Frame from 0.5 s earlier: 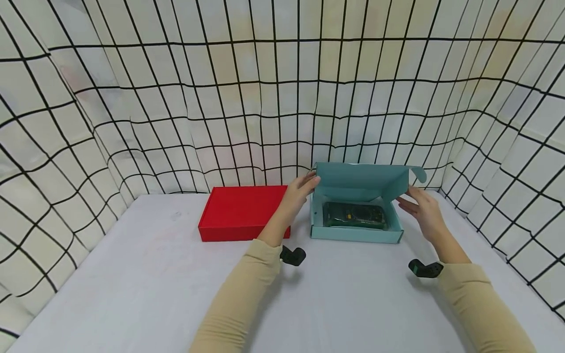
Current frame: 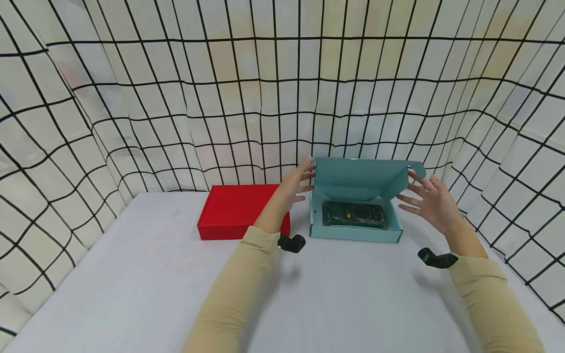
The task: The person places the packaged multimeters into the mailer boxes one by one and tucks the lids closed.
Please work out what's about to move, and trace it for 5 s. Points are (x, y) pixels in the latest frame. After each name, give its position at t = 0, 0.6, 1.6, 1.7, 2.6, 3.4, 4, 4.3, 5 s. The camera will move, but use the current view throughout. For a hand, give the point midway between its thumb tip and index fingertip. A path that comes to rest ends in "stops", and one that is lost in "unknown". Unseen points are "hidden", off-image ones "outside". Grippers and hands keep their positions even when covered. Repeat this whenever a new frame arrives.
light blue mailer box: (358, 198) (358, 198) (358, 201) (358, 202) (354, 207) stops
left hand: (303, 164) (303, 160) (303, 181) (303, 183) (302, 199) (304, 209) (305, 218) (309, 216) (309, 223)
right hand: (404, 172) (400, 165) (397, 182) (397, 184) (389, 199) (387, 208) (385, 216) (381, 216) (376, 219)

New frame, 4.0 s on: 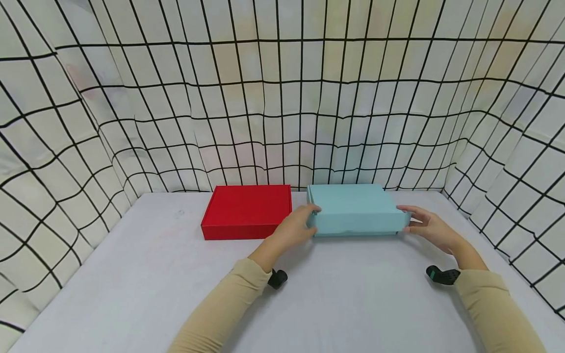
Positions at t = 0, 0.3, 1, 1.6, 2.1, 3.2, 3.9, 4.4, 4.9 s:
right hand: (388, 217) (384, 217) (378, 219) (378, 220) (378, 222) (386, 229) stops

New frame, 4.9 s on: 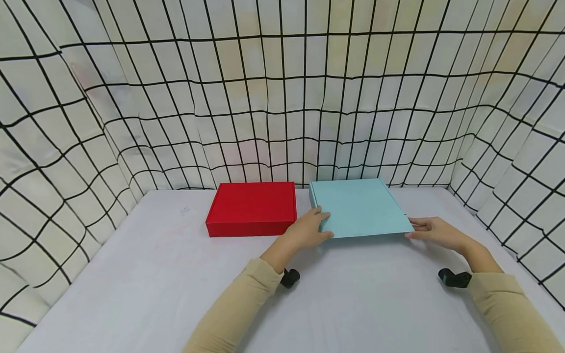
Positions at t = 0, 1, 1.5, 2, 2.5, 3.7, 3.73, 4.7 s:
left hand: (320, 223) (312, 230) (313, 229) (313, 229) (308, 225) stops

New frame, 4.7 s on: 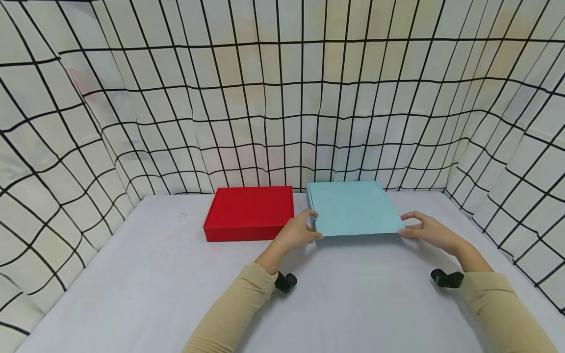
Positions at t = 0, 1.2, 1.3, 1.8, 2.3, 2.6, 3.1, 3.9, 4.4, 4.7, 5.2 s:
right hand: (387, 224) (387, 226) (387, 226) (385, 226) (385, 226) (385, 226) (385, 219) (374, 218) (367, 216) (367, 217) (365, 222)

